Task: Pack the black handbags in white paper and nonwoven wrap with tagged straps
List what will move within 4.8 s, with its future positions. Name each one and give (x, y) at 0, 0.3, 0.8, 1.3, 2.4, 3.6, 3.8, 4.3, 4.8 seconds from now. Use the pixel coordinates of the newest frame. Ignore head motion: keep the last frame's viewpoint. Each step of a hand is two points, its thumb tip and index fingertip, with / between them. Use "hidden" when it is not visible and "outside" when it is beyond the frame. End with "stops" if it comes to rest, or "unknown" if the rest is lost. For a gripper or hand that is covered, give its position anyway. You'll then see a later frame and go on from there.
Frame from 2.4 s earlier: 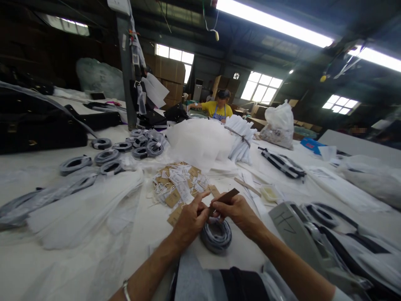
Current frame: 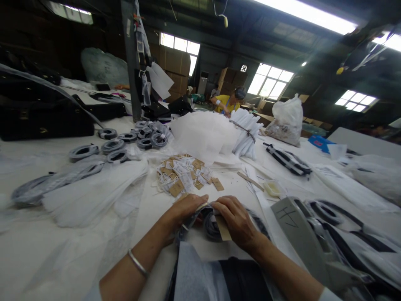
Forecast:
coiled strap in grey wrap: (214, 225) (213, 225) (213, 229) (217, 236) (228, 225) (241, 270) (236, 271) (245, 292) outside
paper band strip: (222, 226) (220, 226) (204, 199) (212, 212) (218, 207) (228, 226) (230, 230) (234, 235) (248, 240)
left hand: (210, 194)/(207, 210) (212, 203)/(208, 208) (204, 198)/(203, 203) (208, 207)/(209, 210) (220, 206)/(221, 210) (240, 263)/(235, 245) (238, 261)/(232, 241) (237, 238)/(230, 246) (255, 265)/(241, 253)
right hand: (220, 212)/(210, 206) (218, 216)/(207, 210) (212, 218)/(206, 215) (215, 207)/(211, 210) (224, 204)/(221, 208) (237, 234)/(234, 236) (245, 243)/(244, 232) (246, 258)/(247, 270) (273, 277)/(266, 293)

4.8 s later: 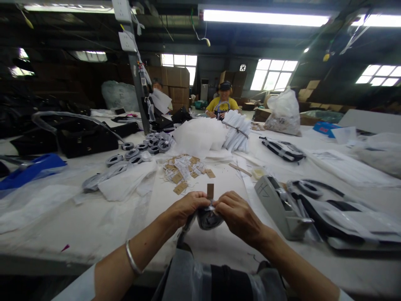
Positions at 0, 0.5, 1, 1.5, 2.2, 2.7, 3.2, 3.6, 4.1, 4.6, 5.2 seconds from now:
coiled strap in grey wrap: (209, 216) (209, 212) (213, 219) (211, 222) (210, 215) (213, 220) (211, 224) (208, 222) (210, 223) (210, 221) (210, 225)
paper band strip: (211, 193) (216, 201) (213, 197) (212, 199) (217, 205) (214, 207) (214, 205) (212, 206) (215, 206) (213, 208) (210, 209)
left hand: (213, 205)/(209, 203) (214, 211)/(212, 206) (212, 204)/(210, 205) (212, 206)/(209, 207) (214, 206)/(211, 205) (216, 217)/(214, 211) (216, 212)/(211, 207) (215, 209)/(209, 207) (216, 214)/(212, 211) (212, 213)/(214, 210) (213, 209)/(213, 208)
right hand: (219, 207)/(218, 217) (214, 217)/(217, 206) (215, 207)/(217, 197) (216, 208)/(215, 213) (213, 208)/(216, 208) (217, 206)/(216, 210) (217, 206)/(215, 208) (214, 208)/(213, 207) (215, 210)/(216, 211) (219, 208)/(215, 211) (217, 215)/(209, 209)

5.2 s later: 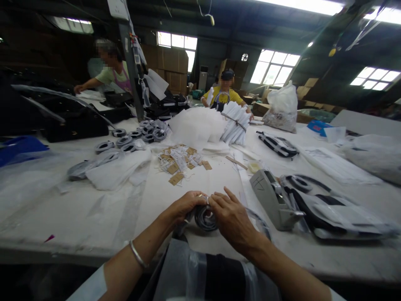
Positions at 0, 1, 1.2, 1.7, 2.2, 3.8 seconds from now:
coiled strap in grey wrap: (206, 217) (206, 209) (207, 209) (209, 208) (208, 208) (211, 212)
paper band strip: (207, 201) (207, 195) (207, 195) (209, 194) (209, 197) (216, 202)
piece of clear tape: hidden hidden (286, 200) (302, 220) (224, 215) hidden
left hand: (210, 201)/(210, 200) (210, 196)/(206, 196) (210, 196)/(206, 196) (210, 195)/(206, 194) (210, 200)/(208, 195) (200, 203)/(195, 195)
right hand: (214, 207)/(206, 201) (289, 199)/(289, 209) (288, 200)/(287, 205) (302, 221)/(306, 232) (232, 209)/(229, 214) (220, 206)/(215, 190)

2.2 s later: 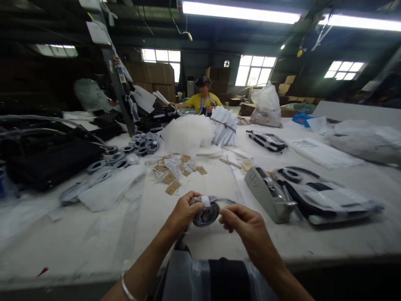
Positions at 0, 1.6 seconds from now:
paper band strip: (206, 201) (213, 205)
left hand: (207, 204)/(205, 200) (198, 209)/(193, 201)
right hand: (226, 209)/(225, 215) (217, 209)/(212, 194)

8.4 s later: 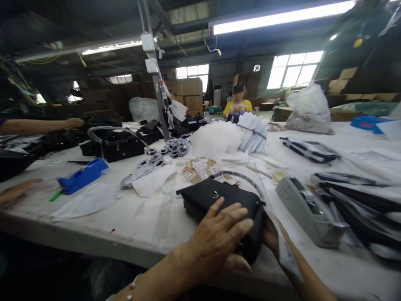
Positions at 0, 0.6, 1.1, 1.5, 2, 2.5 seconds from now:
black handbag with gold clasp: (222, 209) (225, 213) (222, 216) stops
left hand: (250, 266)/(251, 223) (216, 234)/(220, 221) (212, 237)/(210, 212) (207, 236)/(205, 210) (204, 230)/(212, 211) (208, 229)/(214, 216)

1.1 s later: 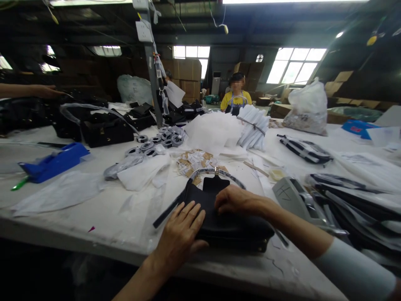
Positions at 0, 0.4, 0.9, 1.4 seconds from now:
left hand: (207, 241)/(207, 213) (202, 239)/(200, 210) (197, 231)/(207, 210) (202, 229)/(209, 215)
right hand: (221, 211)/(216, 214) (220, 203)/(214, 211) (240, 214)/(231, 206) (238, 237)/(216, 215)

